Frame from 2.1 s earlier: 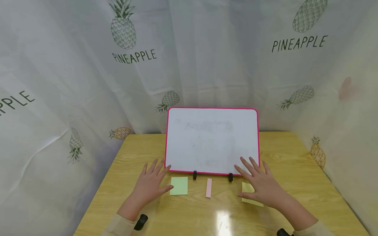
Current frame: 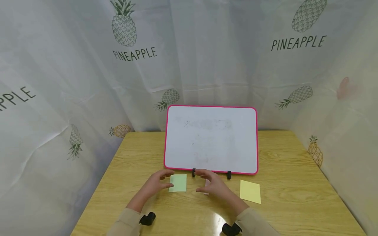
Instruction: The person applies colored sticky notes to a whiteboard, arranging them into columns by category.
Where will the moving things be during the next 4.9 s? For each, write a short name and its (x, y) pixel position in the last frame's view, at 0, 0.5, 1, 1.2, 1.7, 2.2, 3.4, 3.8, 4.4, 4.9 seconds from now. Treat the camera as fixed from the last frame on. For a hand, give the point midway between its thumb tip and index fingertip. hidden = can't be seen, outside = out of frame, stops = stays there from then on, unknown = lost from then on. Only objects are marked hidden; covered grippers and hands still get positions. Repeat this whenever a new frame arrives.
light green sticky note: (178, 183) (178, 183) (178, 183) (178, 183) (178, 183) (179, 182) (180, 181) (180, 180) (180, 179) (181, 176)
left hand: (174, 182) (176, 188) stops
right hand: (196, 183) (186, 190) (185, 191) (185, 191) (185, 191) (185, 191) (186, 187) (186, 186) (188, 183) (190, 181)

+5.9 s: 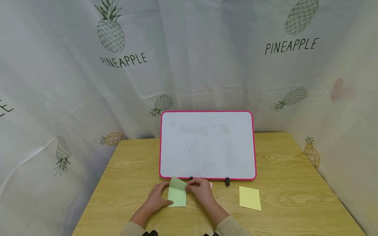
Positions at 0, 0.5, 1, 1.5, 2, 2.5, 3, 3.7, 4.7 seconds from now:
light green sticky note: (178, 184) (178, 180) (180, 178) (182, 173) (183, 154) (179, 137) (174, 125) stops
left hand: (172, 195) (172, 195) (174, 197) (173, 194) (170, 173) (165, 148) (164, 134) (167, 126) (170, 128)
right hand: (187, 189) (188, 184) (190, 181) (193, 174) (193, 158) (187, 143) (181, 132) (178, 130) (177, 133)

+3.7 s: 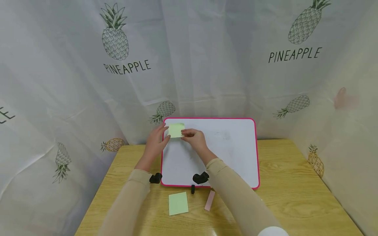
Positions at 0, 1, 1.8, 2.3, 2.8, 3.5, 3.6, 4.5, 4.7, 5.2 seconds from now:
left hand: (169, 132) (173, 134) (172, 134) (172, 134) (172, 137) (169, 150) (170, 153) (173, 184) (172, 191) (172, 208)
right hand: (181, 136) (180, 140) (175, 140) (179, 141) (182, 139) (183, 152) (183, 155) (182, 194) (179, 206) (176, 214)

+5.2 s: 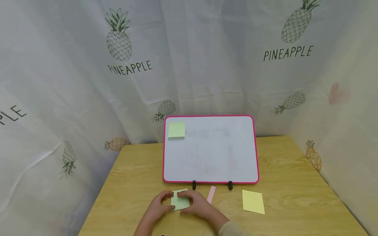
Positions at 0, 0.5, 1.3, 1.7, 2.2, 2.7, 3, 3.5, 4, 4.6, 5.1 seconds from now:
light green sticky note: (180, 200) (180, 200) (180, 200) (179, 202) (179, 200) (178, 197) (179, 196) (178, 194) (179, 190) (181, 184) (185, 181)
left hand: (174, 203) (176, 210) (176, 210) (177, 210) (176, 206) (176, 204) stops
right hand: (178, 208) (179, 213) (180, 212) (180, 209) (181, 206) (183, 203) (184, 200) (185, 196) (187, 191) (190, 186) (194, 183)

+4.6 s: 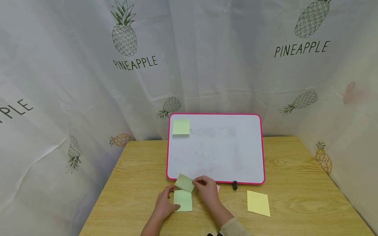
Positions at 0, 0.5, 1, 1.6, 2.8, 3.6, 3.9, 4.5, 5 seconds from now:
light green sticky note: (185, 183) (189, 180) (189, 180) (189, 172) (181, 143) stops
left hand: (177, 200) (178, 201) (178, 200) (178, 200) (168, 151) (175, 146) stops
right hand: (194, 184) (198, 182) (198, 181) (197, 171) (188, 150) (186, 150) (186, 150) (186, 152) (182, 151)

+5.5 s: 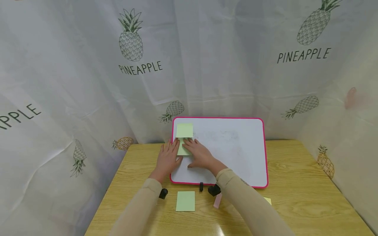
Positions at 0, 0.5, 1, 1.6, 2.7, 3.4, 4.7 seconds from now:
left hand: (181, 151) (183, 153) (183, 153) (182, 155) (185, 184) (187, 211) (189, 213)
right hand: (185, 157) (185, 157) (190, 156) (195, 158) (194, 186) (191, 206) (192, 218)

